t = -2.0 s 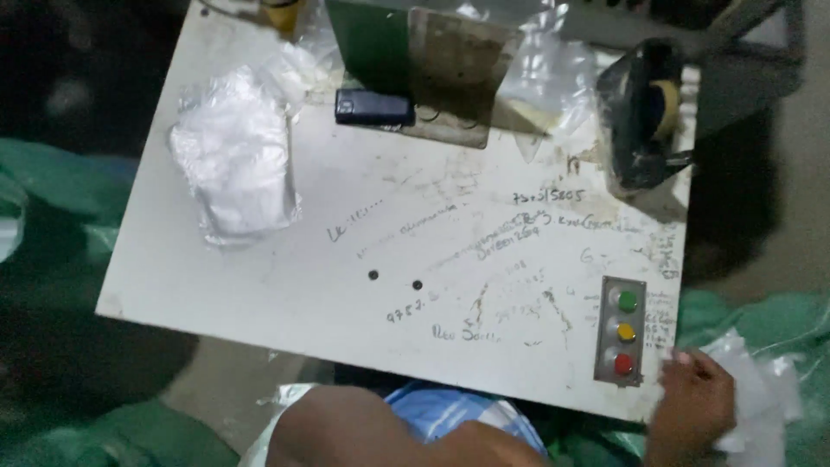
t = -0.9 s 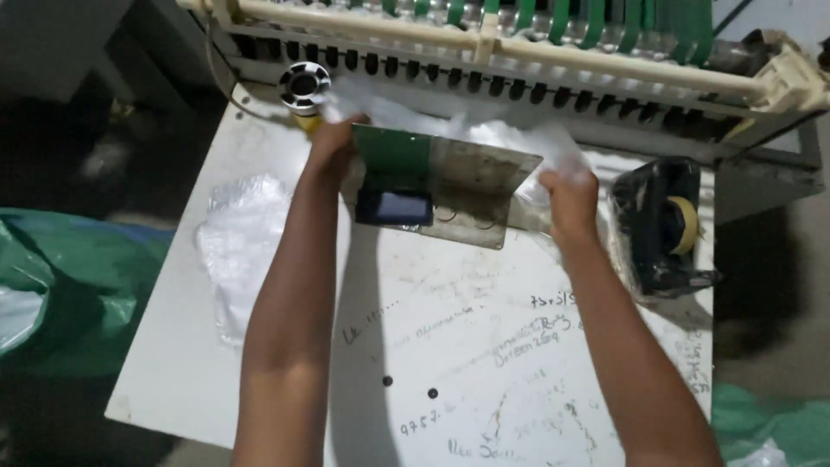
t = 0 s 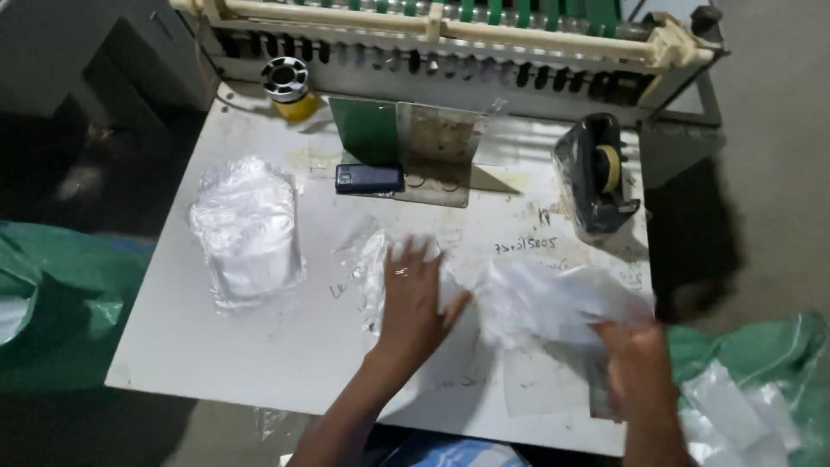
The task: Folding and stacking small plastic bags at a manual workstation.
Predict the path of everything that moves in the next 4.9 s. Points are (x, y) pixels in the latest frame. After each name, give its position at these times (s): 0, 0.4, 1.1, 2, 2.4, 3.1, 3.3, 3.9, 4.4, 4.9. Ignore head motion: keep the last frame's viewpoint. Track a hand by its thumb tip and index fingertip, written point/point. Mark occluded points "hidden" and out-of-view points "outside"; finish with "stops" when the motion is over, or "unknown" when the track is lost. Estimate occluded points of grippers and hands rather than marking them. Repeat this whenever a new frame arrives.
bunch of clear plastic bags: (558, 305) (559, 296) (562, 251) (483, 419) (470, 396) (485, 378) (496, 358) (518, 354) (475, 371) (482, 366)
bunch of clear plastic bags: (396, 285) (413, 299) stops
single clear plastic bag: hidden hidden hidden hidden hidden hidden hidden (252, 233) (349, 317) (394, 344)
left hand: (466, 294)/(441, 254) (573, 336)/(544, 278) (530, 250)/(522, 274) outside (439, 413)/(415, 444) (477, 384)/(472, 366) (443, 385)/(443, 348) (260, 246)/(258, 273) (356, 308)/(350, 315) (392, 334)/(381, 338)
right hand: (597, 321)/(612, 301) (560, 270)/(552, 246) (599, 308)/(623, 292) (518, 461)/(498, 455) (510, 413)/(517, 370) (484, 399)/(494, 365) (504, 371)/(504, 360) (518, 372)/(532, 361) (484, 381)/(489, 362) (482, 377)/(486, 355)

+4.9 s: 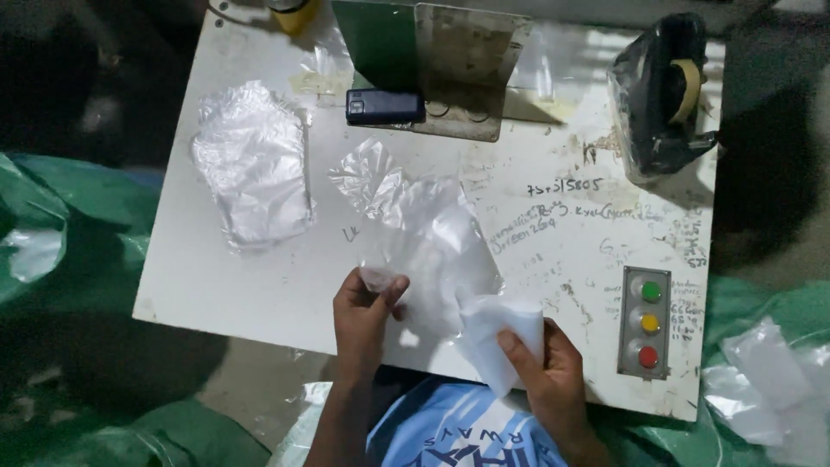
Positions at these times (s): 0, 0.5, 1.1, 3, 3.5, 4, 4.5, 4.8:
bunch of clear plastic bags: (502, 337) (489, 330) (487, 351) (540, 286) (537, 310) (533, 334) (547, 289) (544, 288)
single clear plastic bag: (409, 292) (461, 327) (486, 351) hidden hidden hidden hidden hidden
left hand: (406, 282)/(395, 285) (436, 275)/(459, 289) (494, 305)/(482, 314) (529, 307)/(528, 289) (528, 317)/(518, 312) (526, 318)/(523, 314) (541, 304)/(538, 306) (541, 303)/(538, 308)
right hand: (502, 333)/(508, 307) (493, 326)/(495, 307) (487, 354)/(475, 334) unknown

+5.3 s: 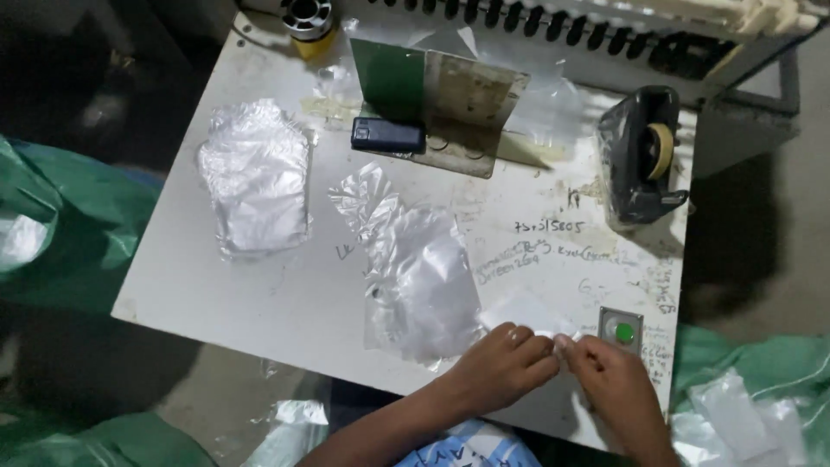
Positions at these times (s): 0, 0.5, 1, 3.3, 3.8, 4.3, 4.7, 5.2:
bunch of clear plastic bags: (532, 324) (615, 342) (578, 298) stops
bunch of clear plastic bags: (421, 279) (422, 266) (433, 290) hidden hidden (464, 325) (508, 329) (505, 346)
single clear plastic bag: hidden hidden hidden hidden hidden hidden (370, 284) (285, 221)
left hand: (545, 357)/(550, 354) (453, 274)/(447, 269) (425, 272)/(409, 277) unknown
right hand: (577, 340)/(587, 376) (605, 337)/(615, 333) (524, 337)/(536, 313) unknown

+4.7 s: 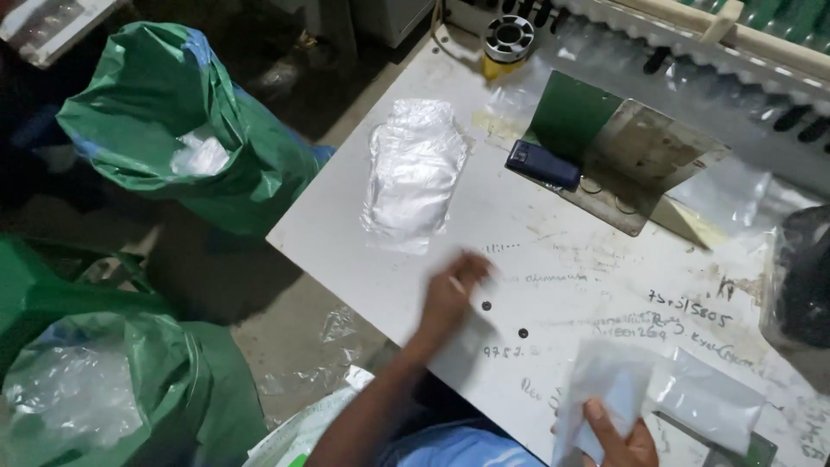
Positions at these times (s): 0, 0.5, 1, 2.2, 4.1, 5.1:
bunch of clear plastic bags: (603, 396) (597, 412) (563, 377) (574, 354) (552, 407) (535, 400)
single clear plastic bag: (486, 298) (433, 216) (535, 383) (574, 354) hidden hidden
left hand: (474, 266)/(485, 267) (455, 222)/(446, 221) (527, 324)/(529, 358) (556, 384)/(546, 376) (550, 402)/(560, 370) (531, 379)/(520, 370)
right hand: (591, 400)/(589, 398) (586, 420)/(592, 405) (561, 384)/(562, 373) (625, 372)/(614, 364) (593, 391)/(598, 377) (556, 392)/(553, 391)

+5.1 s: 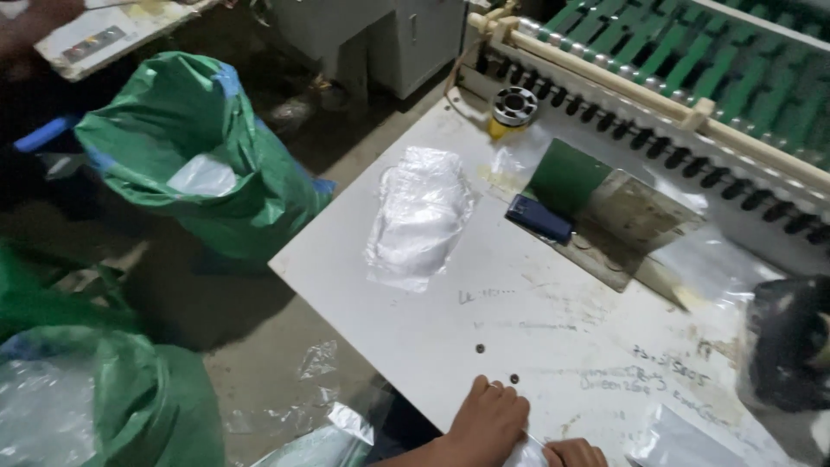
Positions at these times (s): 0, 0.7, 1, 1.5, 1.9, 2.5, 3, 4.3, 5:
bunch of clear plastic bags: (687, 444) (687, 444) (687, 444) (687, 444) (687, 444) outside hidden hidden hidden
bunch of clear plastic bags: (527, 454) (530, 395) (525, 405) (536, 414) outside outside hidden hidden hidden
bunch of clear plastic bags: (519, 158) (519, 158) (519, 158) (519, 158) (519, 158) (519, 158) (519, 158) (540, 362) (544, 330)
left hand: (524, 431)/(513, 421) (516, 415)/(516, 416) (522, 428)/(517, 429) (557, 450)/(547, 461) (601, 458)/(583, 440) (564, 443)/(558, 454) (543, 282)/(547, 294) (561, 322)/(561, 303) unknown
right hand: (547, 447)/(544, 446) outside/(821, 391) outside/(826, 437) (582, 453)/outside outside outside outside unknown

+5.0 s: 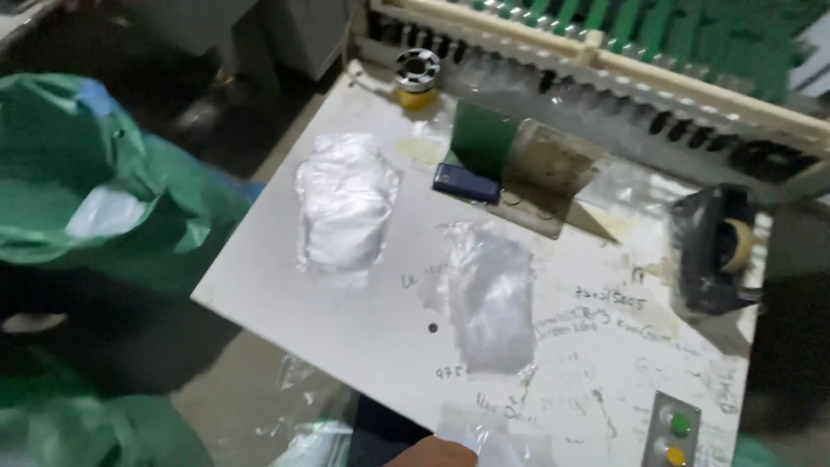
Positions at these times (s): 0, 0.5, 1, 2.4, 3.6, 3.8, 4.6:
bunch of clear plastic bags: hidden (501, 440) (531, 413) (531, 419) (535, 426) (569, 403) (554, 403)
single clear plastic bag: hidden hidden hidden (506, 399) (523, 429) (558, 407) (549, 406)

